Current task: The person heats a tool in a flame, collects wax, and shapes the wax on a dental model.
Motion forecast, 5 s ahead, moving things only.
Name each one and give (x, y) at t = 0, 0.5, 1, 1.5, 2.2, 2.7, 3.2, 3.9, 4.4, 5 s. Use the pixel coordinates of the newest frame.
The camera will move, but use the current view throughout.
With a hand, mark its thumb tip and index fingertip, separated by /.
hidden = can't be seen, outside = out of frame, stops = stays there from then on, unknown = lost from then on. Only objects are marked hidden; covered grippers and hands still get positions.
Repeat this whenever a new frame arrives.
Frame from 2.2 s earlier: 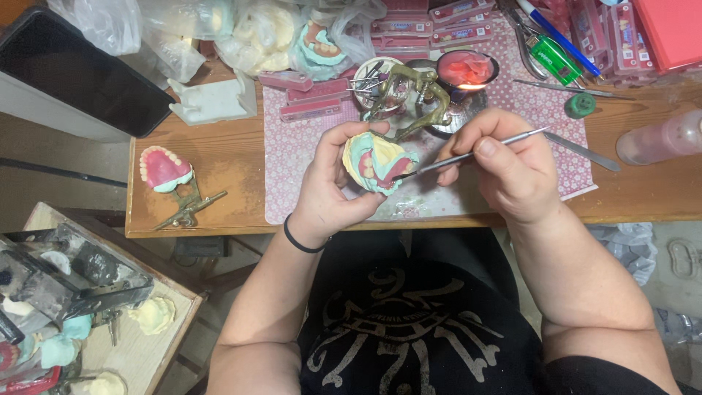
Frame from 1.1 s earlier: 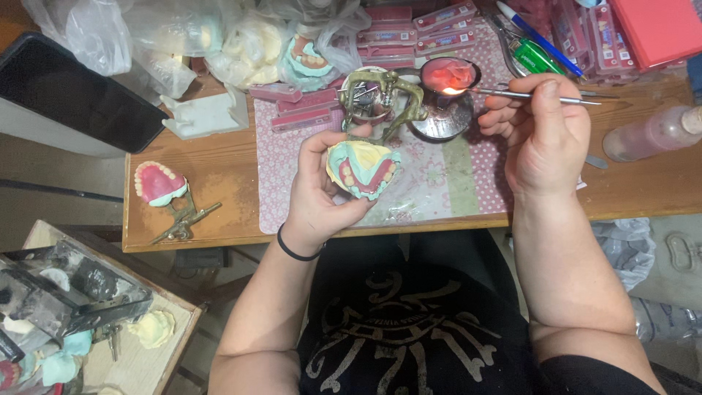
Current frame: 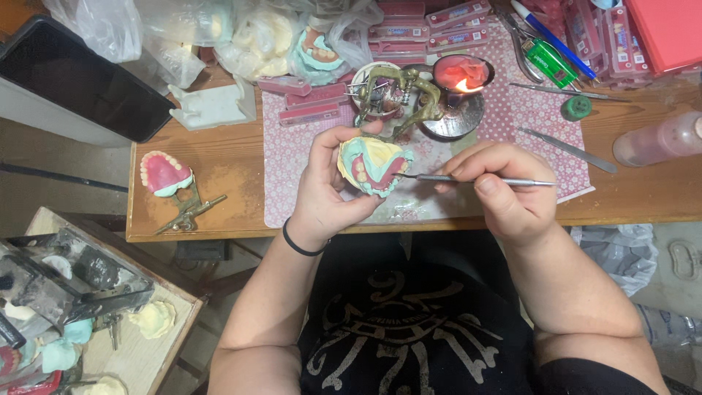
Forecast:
lower dental model on brass articulator: (374, 160) (374, 159) (371, 157) (373, 157) (371, 157) (370, 158) (371, 158) (372, 156) (371, 157) (357, 149)
thin metal wax carving tool: (475, 180) (495, 184) (540, 98) (475, 163) (482, 177) (460, 192) (464, 199) (463, 211) (473, 196) (538, 101)
left hand: (386, 194)/(358, 134) (386, 195)/(354, 132) (387, 190)/(350, 140) (389, 189)/(353, 135) (388, 190)/(352, 136) (389, 192)/(348, 136) (390, 193)/(349, 139) (389, 192)/(350, 138) (388, 191)/(348, 138) (374, 185)/(337, 133)
right hand: (478, 182)/(456, 177) (495, 186)/(469, 177) (559, 81)/(527, 88) (488, 154)/(458, 160) (489, 183)/(462, 174) (465, 201)/(438, 189) (464, 207)/(442, 196) (458, 220)/(439, 207) (478, 207)/(454, 194) (560, 86)/(528, 93)

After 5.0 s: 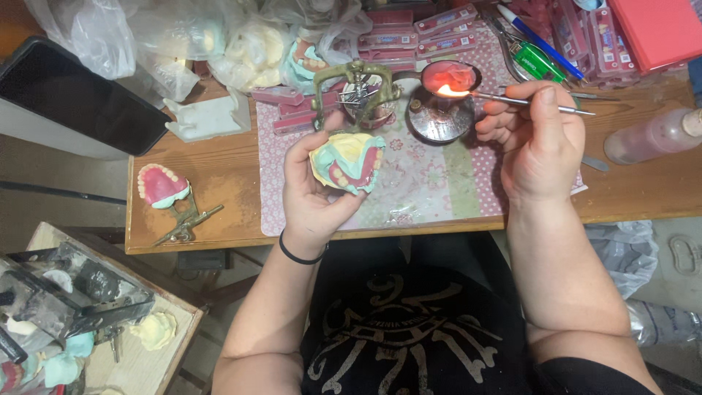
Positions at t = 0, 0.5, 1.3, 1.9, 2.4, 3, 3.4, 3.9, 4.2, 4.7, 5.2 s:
lower dental model on brass articulator: (348, 156) (362, 162) (370, 164) (362, 161) (363, 161) (368, 161) (368, 160) (364, 156) (360, 154) (363, 156) (367, 157)
thin metal wax carving tool: (524, 103) (502, 133) (457, 163) (534, 101) (527, 101) (457, 143) (442, 151) (540, 95) (532, 103) (512, 126) (444, 172)
left hand: (366, 190)/(327, 141) (366, 188)/(342, 146) (369, 190)/(352, 148) (367, 186)/(336, 143) (370, 189)/(337, 147) (370, 189)/(346, 147) (372, 186)/(349, 146) (367, 191)/(339, 145) (368, 186)/(335, 143) (369, 188)/(340, 147) (370, 187)/(346, 148)
right hand: (543, 88)/(514, 95) (522, 119)/(492, 128) (450, 162)/(435, 164) (557, 85)/(526, 91) (543, 87)/(518, 93) (447, 134)/(432, 139) (422, 150)/(416, 151) (559, 80)/(534, 83) (547, 88)/(523, 92) (524, 116)/(498, 117) (431, 172)/(420, 166)

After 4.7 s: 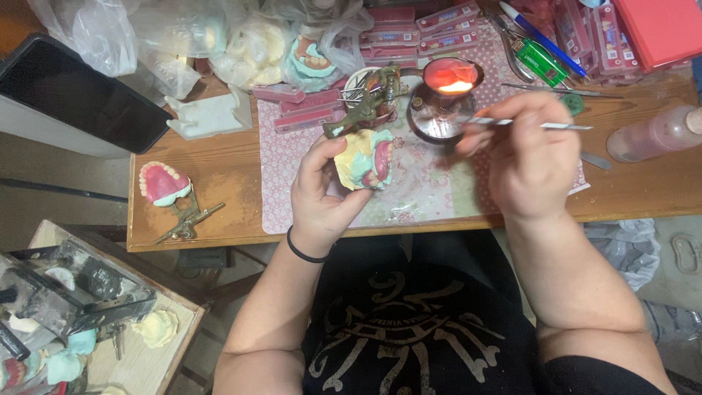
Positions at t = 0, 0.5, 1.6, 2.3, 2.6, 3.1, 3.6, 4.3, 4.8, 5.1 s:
lower dental model on brass articulator: (364, 154) (368, 155) (363, 152) (366, 152) (360, 152) (361, 150) (363, 151) (364, 148) (339, 141) (344, 141)
thin metal wax carving tool: (513, 123) (445, 169) (531, 114) (438, 179) (551, 114) (529, 102) (469, 155) (506, 151) (532, 97) (537, 103)
left hand: (369, 185)/(341, 144) (371, 185)/(346, 146) (368, 185)/(338, 143) (369, 181)/(344, 146) (369, 178)/(340, 151) (350, 190)/(337, 138) (358, 187)/(343, 158) (360, 181)/(347, 151) (336, 181)/(284, 112) (343, 188)/(314, 123)
right hand: (525, 113)/(499, 115) (431, 169)/(420, 164) (542, 103)/(518, 103) (427, 177)/(417, 177) (557, 99)/(531, 97) (543, 85)/(522, 91) (471, 156)/(452, 152) (494, 147)/(471, 145) (544, 82)/(524, 88) (548, 91)/(523, 95)

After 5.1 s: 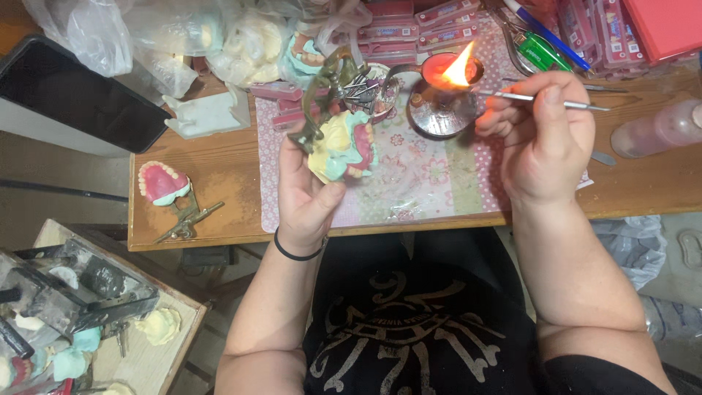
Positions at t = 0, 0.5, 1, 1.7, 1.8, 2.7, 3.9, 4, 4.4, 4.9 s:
lower dental model on brass articulator: (340, 140) (347, 144) (346, 146) (344, 151) (348, 153) (353, 161) (354, 159) (353, 158) (356, 154) (363, 141)
thin metal wax carving tool: (537, 100) (428, 171) (498, 153) (535, 95) (524, 109) (541, 91) (440, 151) (462, 144) (539, 90) (534, 96)
left hand: (340, 188)/(310, 122) (356, 188)/(322, 142) (355, 191)/(322, 150) (362, 183)/(319, 163) (365, 188)/(313, 141) (373, 189)/(316, 151) (376, 180)/(331, 146) (375, 183)/(332, 148) (383, 182)/(317, 121) (390, 169)/(333, 108)
right hand: (549, 87)/(524, 91) (418, 175)/(409, 170) (486, 150)/(471, 141) (549, 82)/(529, 85) (537, 95)/(514, 100) (555, 73)/(534, 82) (435, 148)/(427, 147) (456, 141)/(440, 141) (554, 73)/(535, 81) (553, 83)/(530, 87)

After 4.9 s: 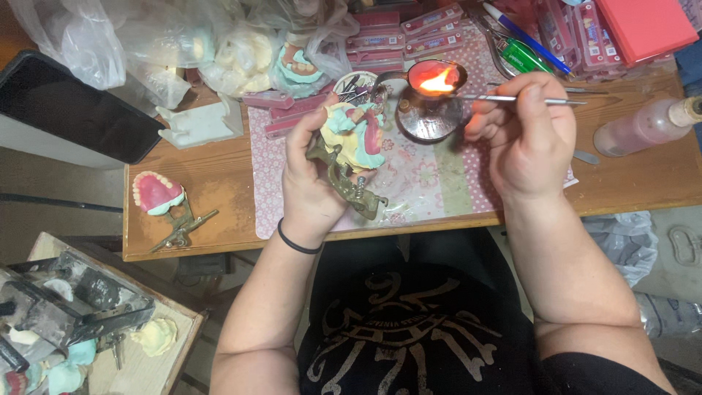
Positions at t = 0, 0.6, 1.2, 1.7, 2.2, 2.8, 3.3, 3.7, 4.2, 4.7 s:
thin metal wax carving tool: (513, 100) (431, 148) (531, 106) (527, 114) (504, 120) (502, 134) (520, 144) (547, 140) (502, 155) (499, 154)
left hand: (378, 173)/(321, 116) (368, 172)/(326, 117) (381, 178)/(325, 115) (374, 167)/(310, 115) stops
right hand: (530, 87)/(510, 92) (418, 144)/(411, 143) (567, 91)/(532, 96) (566, 89)/(529, 108) (533, 88)/(506, 109) (513, 106)/(492, 127) (549, 115)/(521, 135) (546, 186)/(543, 112) (497, 157)/(487, 151) (564, 144)/(582, 154)

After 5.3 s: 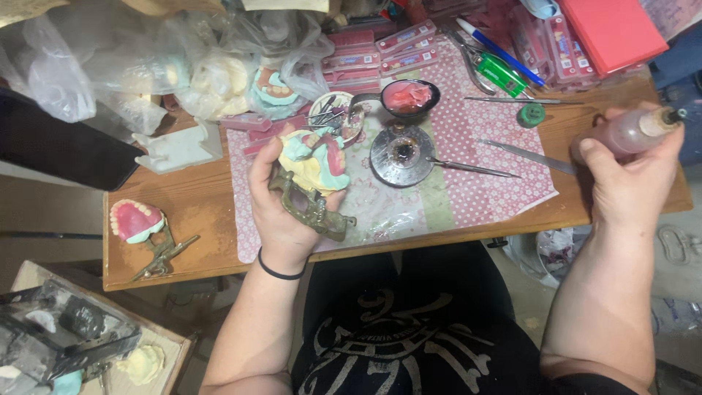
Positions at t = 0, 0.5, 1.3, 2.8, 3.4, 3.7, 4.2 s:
lower dental model on brass articulator: (311, 171) (312, 171) (311, 173) (308, 170) (318, 169) (323, 173) (334, 178)
thin metal wax carving tool: (474, 169) (474, 169) (474, 169) (469, 159) (488, 114) (484, 116) (427, 154)
plastic bottle of pink liquid with nozzle: (627, 134) (615, 145) (438, 194) (611, 133) stops
left hand: (342, 194)/(276, 145) (342, 193)/(275, 146) (348, 191)/(275, 143) (330, 191)/(271, 150) (338, 192)/(280, 145) (324, 203)/(288, 147) (343, 203)/(299, 142)
right hand: (586, 140)/(643, 110) (574, 148)/(634, 127) (424, 213)/(438, 173) (464, 186)/(482, 141) (501, 106)/(483, 103) (497, 107)/(480, 106) (431, 147)/(417, 148)

